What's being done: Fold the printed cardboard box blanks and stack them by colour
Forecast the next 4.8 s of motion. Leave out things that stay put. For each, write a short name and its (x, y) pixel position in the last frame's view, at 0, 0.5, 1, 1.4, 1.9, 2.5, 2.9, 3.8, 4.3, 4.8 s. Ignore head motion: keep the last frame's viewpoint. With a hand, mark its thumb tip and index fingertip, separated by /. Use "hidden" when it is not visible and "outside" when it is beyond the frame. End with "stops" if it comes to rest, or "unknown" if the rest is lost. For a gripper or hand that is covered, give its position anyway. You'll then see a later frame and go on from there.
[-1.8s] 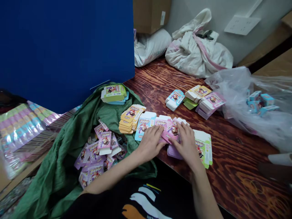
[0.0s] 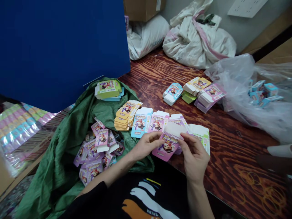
pink printed card box: (168, 144) (172, 145) (171, 152) (165, 151) (170, 148) (174, 148) (171, 148) (169, 158) (169, 157) (173, 159)
left hand: (168, 141)/(170, 139) (170, 147)/(170, 135) (168, 150)/(169, 132) (160, 145)/(165, 131) (170, 150)/(169, 127) (172, 137)/(176, 127) (170, 142)/(169, 133) (170, 155)/(175, 139) (171, 153)/(177, 136) (173, 149)/(176, 139)
right hand: (179, 139)/(180, 136) (184, 137)/(183, 134) (184, 140)/(182, 134) (183, 141)/(179, 134) (179, 137)/(180, 136) (184, 136)/(185, 135) (180, 140)/(181, 134) (173, 143)/(176, 144) (178, 148)/(174, 144) (189, 147)/(185, 140)

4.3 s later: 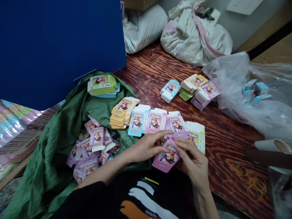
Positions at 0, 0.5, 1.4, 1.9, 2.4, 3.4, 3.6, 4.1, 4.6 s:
pink printed card box: (168, 156) (173, 158) (171, 147) (113, 142) (89, 158) stops
pink printed card box: (155, 122) (155, 122) (155, 122) (155, 122) (155, 122) (169, 148) (172, 150) (179, 145) (174, 150)
left hand: (170, 152)/(175, 134) (172, 148)/(174, 138) (168, 145)/(165, 129) (111, 134)/(108, 122) (93, 140)/(92, 128) (181, 163)/(175, 154) (181, 154)/(179, 151) (177, 139)/(178, 135) (172, 147)/(174, 135)
right hand: (176, 146)/(173, 143) (188, 145)/(184, 139) (171, 143)/(174, 129) (194, 137)/(192, 134) (198, 128)/(195, 125) (186, 139)/(178, 147) (188, 142)/(177, 138) (189, 138)/(185, 140) (185, 140)/(186, 133)

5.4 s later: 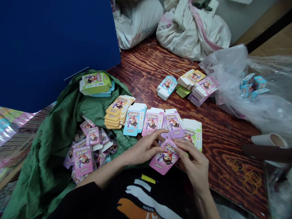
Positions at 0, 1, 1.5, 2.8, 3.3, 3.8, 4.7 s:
pink printed card box: (166, 156) (115, 160) (94, 162) (94, 162) (94, 162) (94, 162) hidden
pink printed card box: (152, 122) (149, 124) (149, 149) (128, 168) (132, 170) (127, 163) (132, 166)
green woven sack: (76, 149) (76, 149) (76, 149) hidden (71, 153) (75, 148) (72, 154)
left hand: (164, 151)/(169, 132) (133, 142)/(137, 125) (164, 166)/(161, 158) unknown
right hand: (176, 146)/(173, 144) (157, 122)/(154, 115) (159, 149)/(157, 151) (137, 157)/(140, 163) (139, 158)/(142, 164) (134, 154)/(137, 160) (139, 156)/(140, 161)

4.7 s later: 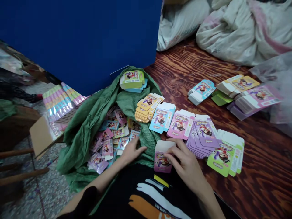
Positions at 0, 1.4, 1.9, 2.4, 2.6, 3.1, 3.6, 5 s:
pink printed card box: (163, 158) (189, 156) (188, 159) (186, 161) (185, 161) (184, 164) (148, 150) hidden
purple printed card box: (206, 132) (206, 132) (206, 132) (206, 132) (206, 132) (206, 132) (206, 132) (189, 158)
left hand: (141, 145)/(140, 141) (191, 150)/(189, 149) (186, 156)/(187, 144) (184, 156)/(189, 140) (184, 158)/(189, 140) (185, 160)/(193, 147) (149, 141)/(152, 133) (206, 173)/(197, 165)
right hand: (166, 152)/(166, 157) (201, 148)/(196, 146) (202, 146)/(201, 141) (194, 148)/(194, 147) (195, 150)/(194, 152) (196, 156)/(192, 151) (210, 139)/(214, 130) (228, 157)/(210, 154)

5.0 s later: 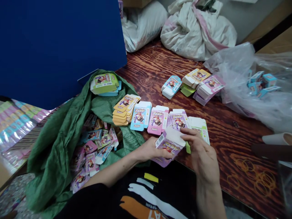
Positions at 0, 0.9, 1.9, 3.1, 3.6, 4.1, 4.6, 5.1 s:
purple printed card box: (168, 148) (167, 154) (164, 154) hidden hidden hidden hidden hidden
purple printed card box: (178, 120) (178, 120) (178, 120) (183, 125) (160, 142) (165, 146) (162, 149) (166, 152)
left hand: (177, 158)/(173, 152) (165, 151)/(167, 139) (162, 149)/(164, 130) (153, 142)/(157, 131) (173, 149)/(174, 145) (175, 165)/(173, 152) (163, 136)/(169, 142) (165, 151)/(168, 140)
right hand: (191, 138)/(180, 140) (178, 140)/(180, 131) (173, 143)/(169, 137) (178, 128)/(189, 117) (174, 141)/(170, 131) (172, 139)/(166, 146) (174, 138)/(169, 136) (176, 141)/(177, 144)

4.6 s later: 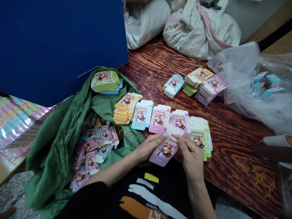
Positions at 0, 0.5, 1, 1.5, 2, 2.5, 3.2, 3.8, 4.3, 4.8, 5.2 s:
purple printed card box: (165, 149) (169, 153) (164, 152) (166, 156) (166, 162) (166, 161) (107, 151) (97, 153) stops
purple printed card box: (179, 122) (179, 122) (179, 122) (179, 122) (179, 122) (179, 122) (179, 122) (180, 127) (162, 138) (168, 149) (169, 146)
left hand: (166, 136)/(172, 142) (167, 151)/(171, 140) (164, 147)/(167, 133) (165, 151)/(170, 134) (167, 155)/(173, 142) (166, 154)/(169, 138) (111, 139)/(115, 128) (167, 143)/(173, 135) (175, 138)/(178, 135) (177, 162)/(175, 151) (170, 140)/(174, 144)
right hand: (177, 138)/(171, 136) (178, 142)/(180, 144) (174, 142)/(175, 142) (174, 145)/(174, 147) (175, 148)/(178, 150) (180, 148)/(178, 151) (177, 129)/(191, 117) (176, 132)/(187, 119) (170, 148)/(168, 136) (188, 140)/(179, 143) (180, 140)/(180, 135)

